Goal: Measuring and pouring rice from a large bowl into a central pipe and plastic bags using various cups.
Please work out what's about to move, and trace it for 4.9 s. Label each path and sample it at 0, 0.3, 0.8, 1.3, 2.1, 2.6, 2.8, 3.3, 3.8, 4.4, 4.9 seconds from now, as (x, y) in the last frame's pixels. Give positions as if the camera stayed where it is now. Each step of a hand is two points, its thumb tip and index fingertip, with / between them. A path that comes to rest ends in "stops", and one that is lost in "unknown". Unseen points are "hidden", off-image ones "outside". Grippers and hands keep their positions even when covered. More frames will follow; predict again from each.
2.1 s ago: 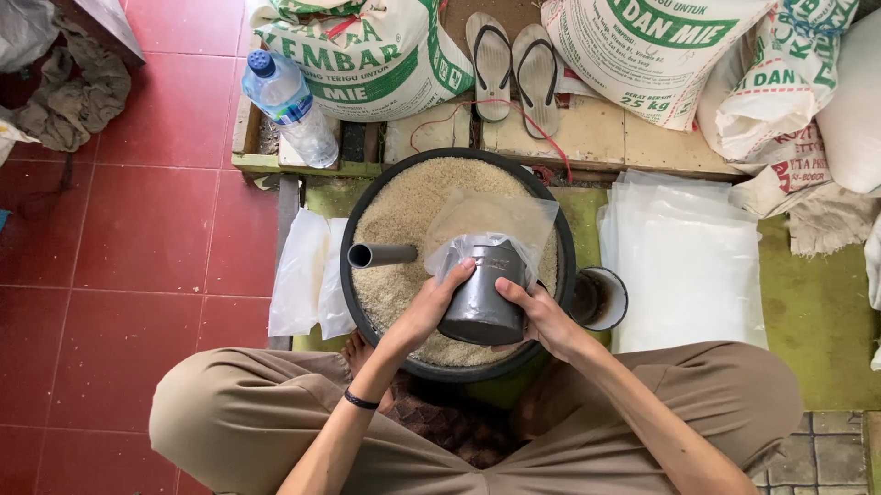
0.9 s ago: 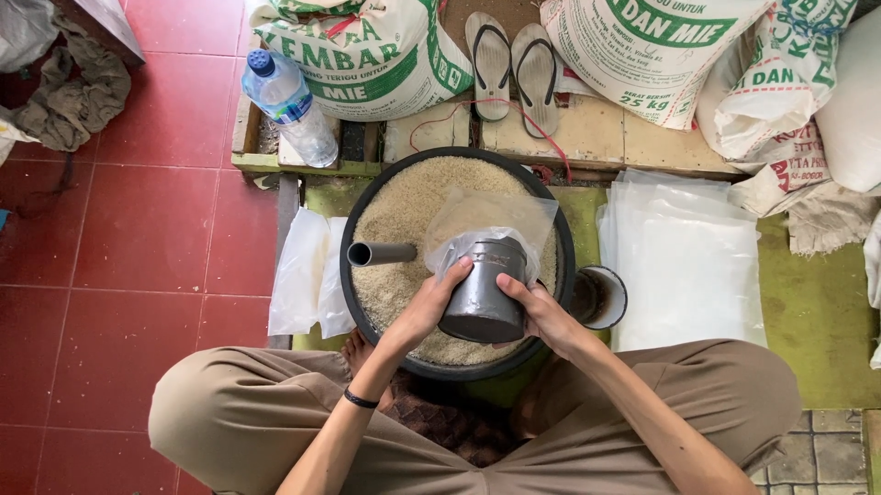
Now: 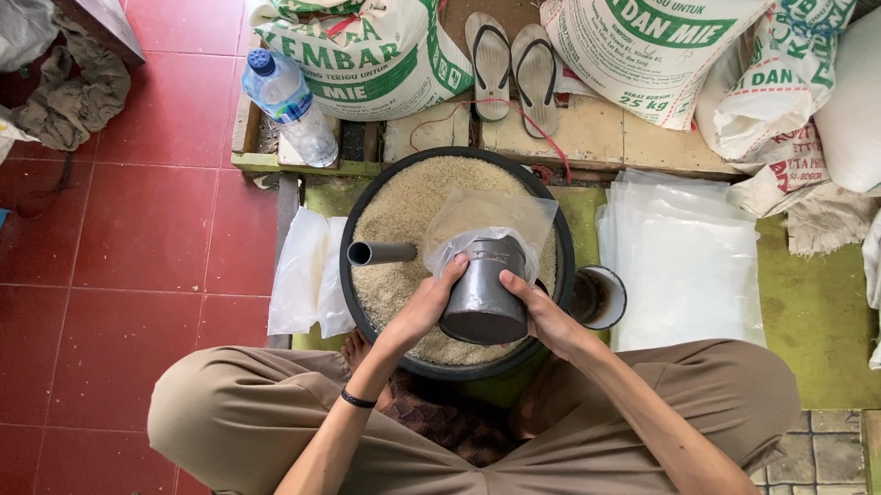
large dark gray measuring cup: (486, 292) (485, 291) (485, 288) (489, 288) (508, 275) (530, 270) (535, 270) (514, 272) (518, 267) (553, 247) (531, 241)
clear plastic bag of rice: (491, 223) (491, 223) (491, 219) (488, 220) (478, 221) (467, 228) (464, 228) (462, 222) (463, 223) (464, 238) (456, 233)
left hand: (468, 257)/(470, 278) (458, 249)/(464, 281) (452, 255)/(462, 293) (446, 259)/(455, 295) (454, 271)/(456, 313) (451, 259)/(459, 306) (447, 255)/(458, 301) (449, 254)/(457, 296) (451, 255)/(459, 297) (455, 256)/(458, 295) (464, 268)/(463, 304)
right hand: (510, 275)/(493, 278) (513, 269)/(494, 279) (518, 257)/(491, 277) (527, 246)/(489, 275) (551, 232)/(496, 261) (582, 227)/(514, 262) (592, 223)/(518, 259) (563, 224)/(497, 261) (564, 227)/(506, 259) (612, 211)/(540, 241) (504, 281)/(587, 204)

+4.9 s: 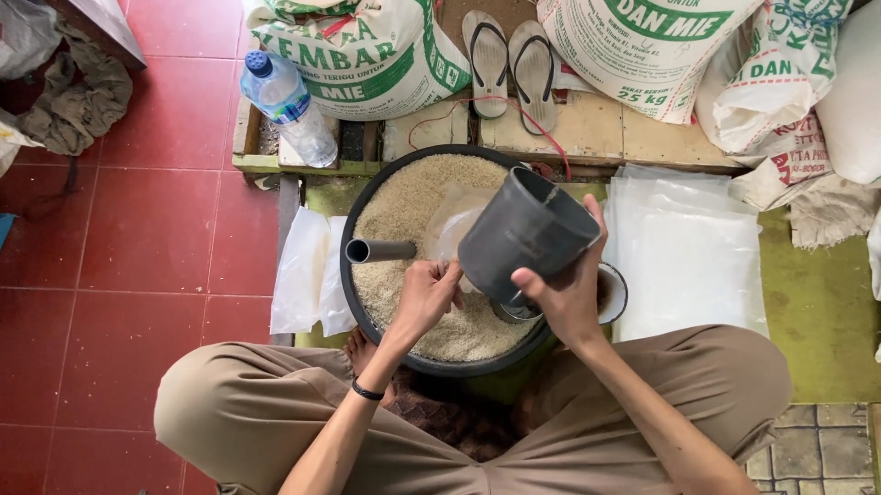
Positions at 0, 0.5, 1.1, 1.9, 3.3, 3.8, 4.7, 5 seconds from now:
large dark gray measuring cup: (527, 237) (610, 184) (606, 212) (581, 232) (588, 250) stops
clear plastic bag of rice: (454, 231) (493, 248) (496, 250) (490, 252) (491, 253) (502, 245) (537, 191) (544, 199)
left hand: (462, 266)/(462, 301) (454, 283)/(451, 319) (454, 295)/(438, 323) (438, 276)/(427, 296) (432, 282)/(451, 260) (426, 251)/(456, 217) (456, 166)/(496, 144) (457, 166)/(506, 139)
right hand: (501, 277)/(583, 199) (558, 217)/(662, 196) (589, 220)/(609, 232) (578, 252)/(592, 240) (576, 271)/(525, 264) (600, 235)/(574, 187) (636, 175)/(628, 132) (660, 166)/(657, 119)

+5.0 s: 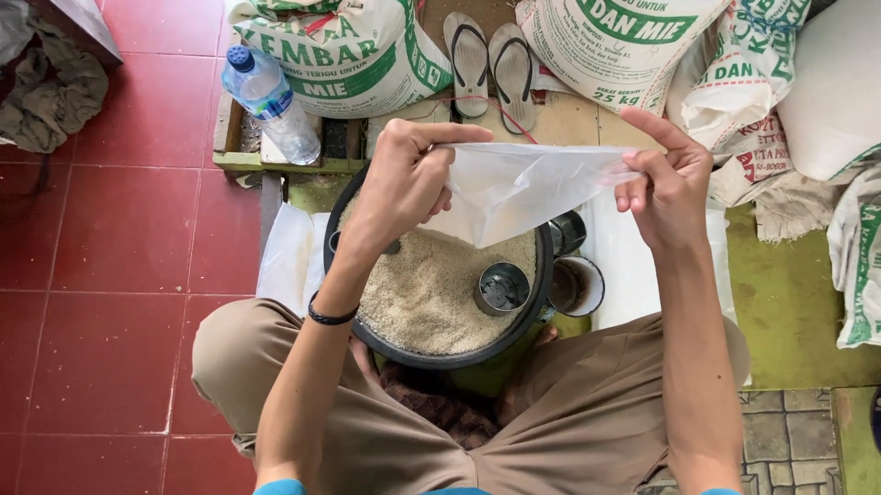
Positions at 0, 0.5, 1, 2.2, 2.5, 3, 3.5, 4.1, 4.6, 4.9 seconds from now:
clear plastic bag of rice: (523, 188) (514, 206) (510, 206) (504, 211) (505, 202) (510, 201) (501, 201) (518, 197) (511, 178) (497, 172)
left hand: (438, 154)/(486, 129) (442, 182)/(483, 172) (432, 181)/(460, 168) (428, 180)/(443, 168) (409, 174)/(437, 152) (438, 168)/(462, 144) (425, 160)/(443, 138) (456, 220)/(457, 191) (437, 195)/(437, 203) (432, 190)/(428, 205)
right hand: (633, 158)/(630, 113) (617, 178)/(607, 141) (623, 201)/(607, 160) (633, 187)/(633, 161) (632, 183)/(615, 171) (539, 224)/(547, 211) (525, 198)/(570, 244) (539, 216)/(547, 213) (554, 196)/(546, 207) (547, 203)/(541, 202)

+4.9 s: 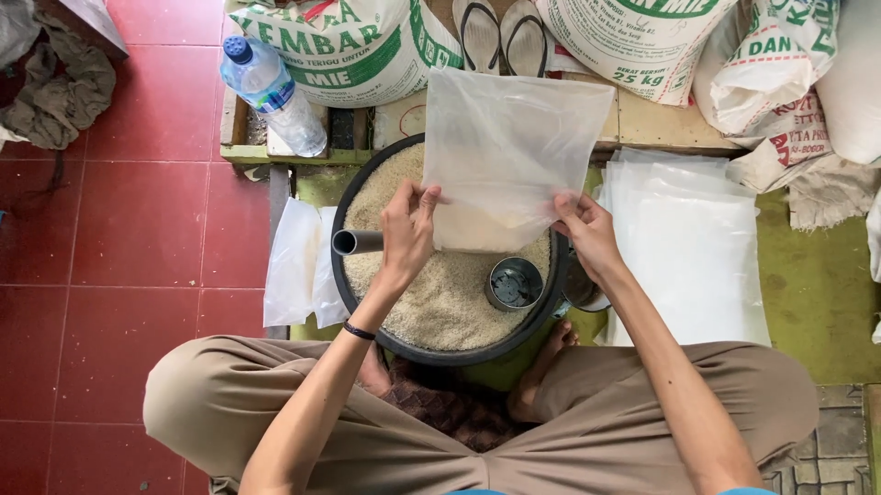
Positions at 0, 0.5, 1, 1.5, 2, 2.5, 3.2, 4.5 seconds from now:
clear plastic bag of rice: (507, 165) (493, 198) (490, 212) (483, 221) (479, 217) (480, 223) stops
left hand: (439, 185)/(435, 200) (430, 191)/(406, 151) (428, 196)/(431, 176) (460, 202)/(451, 181) (467, 250)/(468, 228) (454, 232)/(452, 236) (454, 209)/(461, 204) (471, 254)/(487, 192)
right hand: (559, 195)/(553, 195) (565, 206)/(578, 185) (576, 212)/(572, 195) (508, 242)/(500, 201) (523, 249)/(511, 235) (529, 219)/(528, 228) (514, 213)/(514, 211) (527, 209)/(521, 217)

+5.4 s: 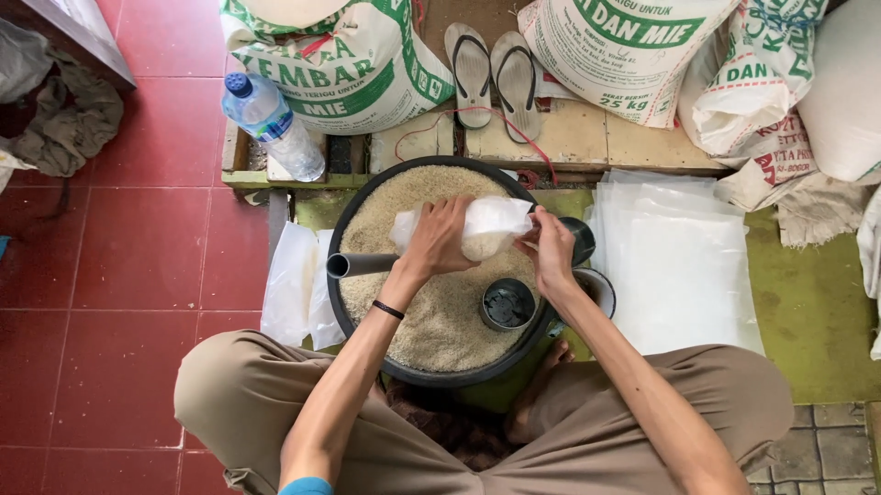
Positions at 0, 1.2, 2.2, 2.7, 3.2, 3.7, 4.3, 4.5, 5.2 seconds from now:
clear plastic bag of rice: (475, 227) (426, 239) (412, 239) (405, 238) (429, 246) (432, 240) (156, 154) (133, 229) (212, 291)
left hand: (477, 262)/(470, 198) (471, 237)/(434, 187) (464, 234)/(433, 181) (456, 227)/(423, 181) (467, 234)/(437, 182) (456, 228)/(426, 178) (191, 103)/(157, 62) (184, 216)/(123, 185) (217, 324)/(176, 333)
right hand: (539, 206)/(527, 217) (511, 202)/(489, 205) (486, 227)/(474, 226) (459, 275)/(448, 263) (478, 220)/(470, 209) (449, 271)/(443, 253) (467, 265)/(459, 255) (480, 256)/(474, 248) (480, 259)/(479, 250)

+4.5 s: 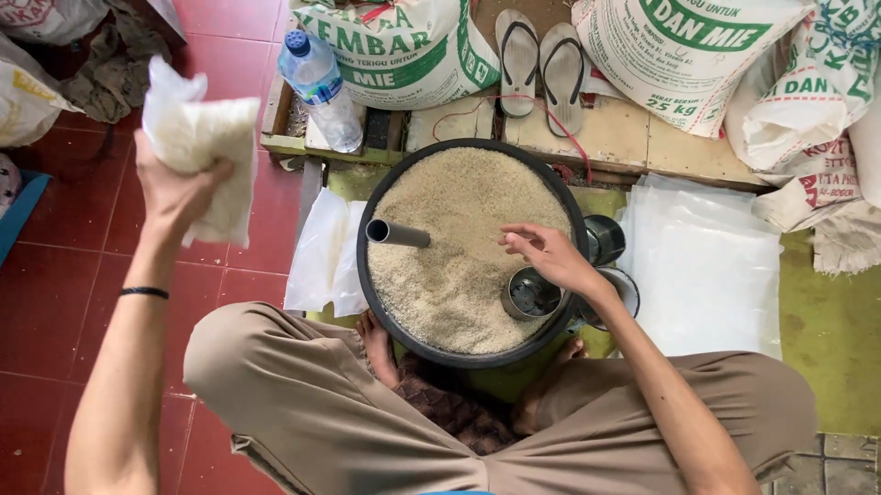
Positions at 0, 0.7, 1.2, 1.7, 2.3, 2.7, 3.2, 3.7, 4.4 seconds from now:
clear plastic bag of rice: (204, 151) (249, 240) (261, 235) (264, 236) (272, 246) (268, 256) (283, 257) stops
gray plastic pipe: (398, 234) (398, 234) (398, 234) (398, 234) (398, 234) (398, 234) (398, 234) (405, 211) (414, 196)
left hand: (225, 165)/(172, 127) (240, 279)/(200, 283) (270, 285)/(237, 285) (289, 284)/(261, 282) (289, 265)/(269, 269) (277, 251)/(241, 258) (367, 203)/(395, 196) (427, 217)/(432, 218) (438, 195)/(439, 197)
right hand: (510, 239)/(502, 231) (508, 243)/(507, 234) (507, 247)/(511, 235) (510, 246)/(513, 235) (510, 249)/(516, 236) (516, 255)/(524, 241) (525, 245)/(527, 228) (525, 253)/(530, 233) (524, 256)/(532, 236)

